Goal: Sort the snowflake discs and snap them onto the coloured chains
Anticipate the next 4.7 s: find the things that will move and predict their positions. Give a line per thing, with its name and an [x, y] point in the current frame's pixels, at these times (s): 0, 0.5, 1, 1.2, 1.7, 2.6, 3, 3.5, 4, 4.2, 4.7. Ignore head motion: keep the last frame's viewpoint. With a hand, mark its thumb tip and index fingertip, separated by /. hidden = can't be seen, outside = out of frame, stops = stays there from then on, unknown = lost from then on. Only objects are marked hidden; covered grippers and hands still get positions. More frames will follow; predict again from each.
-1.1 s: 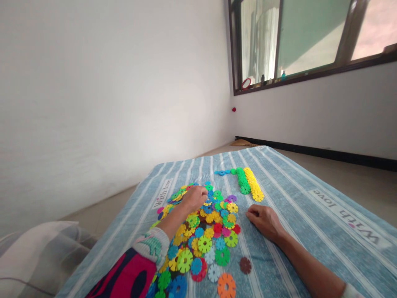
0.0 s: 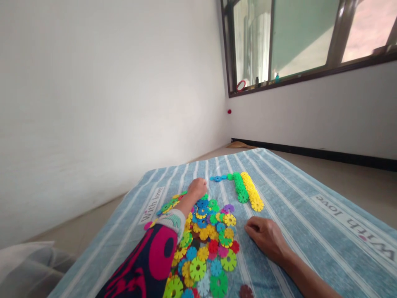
left hand: [209, 186]/[206, 187] [216, 178]/[214, 175] [214, 178]/[214, 174] [222, 178]/[225, 176] [223, 179]/[227, 177] [205, 210]/[208, 210] [198, 213]/[202, 214] [205, 225]/[206, 231] [219, 233]/[221, 233] [219, 233]/[223, 232] [221, 226]/[221, 233]

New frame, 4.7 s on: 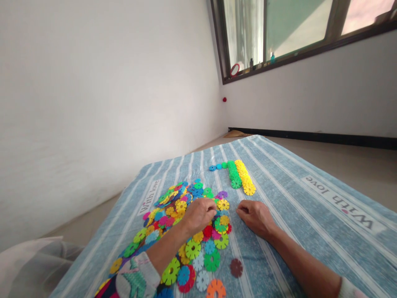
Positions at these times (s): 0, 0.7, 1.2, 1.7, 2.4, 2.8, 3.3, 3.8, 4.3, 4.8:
light blue snowflake disc: [218, 214] [226, 216] [223, 216] [217, 167] [216, 165] [217, 166] [217, 165] [212, 170] stops
left hand: [214, 212]/[214, 218] [220, 218]/[222, 220] [220, 217]/[219, 215] [216, 170]/[217, 170] [214, 167]/[217, 167] [215, 168]/[217, 169] [216, 168]/[218, 169] [195, 186]/[197, 190] [175, 222]/[178, 227] [193, 256]/[196, 265]

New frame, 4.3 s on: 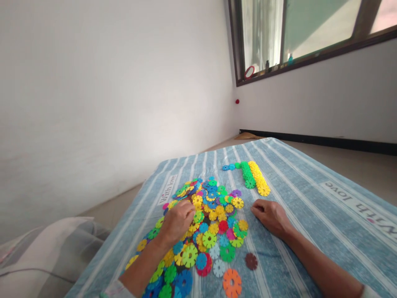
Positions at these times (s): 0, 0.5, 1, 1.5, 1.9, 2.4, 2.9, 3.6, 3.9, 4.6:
green snowflake disc: [239, 230] [239, 230] [239, 230] [243, 230] [243, 224] [243, 228] [238, 234] [238, 241] [237, 244] [237, 244]
small yellow snowflake disc: [243, 225] [243, 225] [243, 225] [247, 227] [247, 227] [246, 228] [243, 234] [244, 242] stops
left hand: [192, 211]/[195, 216] [210, 242]/[213, 251] [226, 262]/[233, 256] [226, 262]/[230, 260] [225, 262]/[229, 260] [225, 262]/[229, 260] [225, 262]/[230, 260] [198, 237]/[204, 240] stops
right hand: [254, 208]/[254, 214] [255, 203]/[255, 207] [242, 219]/[243, 213] [241, 243]/[235, 224] [241, 230]/[237, 222] [247, 215]/[243, 213] [239, 218]/[238, 217] [243, 213]/[246, 219] stops

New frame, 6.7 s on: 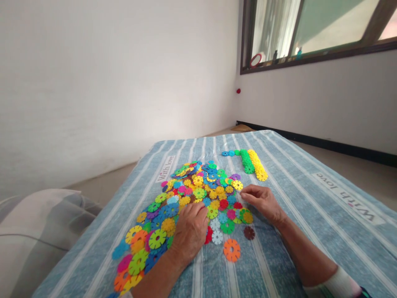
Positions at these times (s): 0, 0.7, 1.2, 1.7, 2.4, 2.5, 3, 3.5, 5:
green snowflake disc: [245, 216] [243, 208] [234, 205] [234, 202] [242, 189] [248, 182] [247, 167] stops
right hand: [240, 195]/[240, 199] [242, 212]/[235, 207] [235, 206]/[231, 205] [234, 202]/[232, 197] [244, 189]/[240, 186] [249, 180]/[245, 177] [251, 168]/[247, 168] [246, 172]/[243, 172] [267, 174]/[260, 172]

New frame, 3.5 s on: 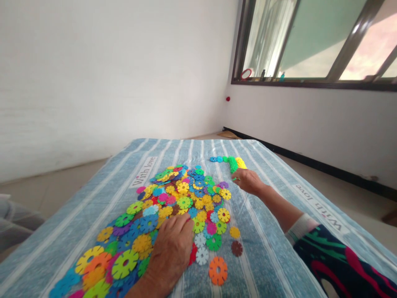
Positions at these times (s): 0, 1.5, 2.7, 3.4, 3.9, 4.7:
yellow snowflake disc: [224, 215] [224, 215] [224, 215] [225, 212] [239, 177] [240, 181]
right hand: [235, 181]/[232, 181] [255, 185]/[248, 182] [252, 188]/[249, 183] [228, 218]/[219, 210] [241, 177]/[238, 178] [244, 175]/[239, 171]

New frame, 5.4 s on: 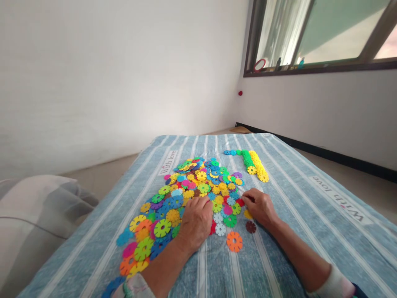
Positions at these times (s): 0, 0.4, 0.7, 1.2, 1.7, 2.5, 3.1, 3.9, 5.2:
lime green snowflake disc: [236, 209] [236, 209] [236, 209] [236, 209] [236, 209] [239, 210] [240, 212] [235, 213] [216, 214]
left hand: [210, 209]/[213, 210] [210, 210]/[213, 210] [209, 210]/[212, 211] [210, 211]/[211, 214] [210, 211]/[213, 211] [214, 213]/[214, 215] [217, 216]/[216, 217] [221, 218]/[220, 218] [201, 204]/[207, 198]
right hand: [244, 197]/[241, 202] [245, 199]/[242, 203] [246, 200]/[243, 204] [245, 201]/[243, 205] [240, 204]/[240, 207] [234, 212]/[238, 210] [236, 215]/[237, 210] [236, 217]/[236, 218] [215, 224]/[209, 214]

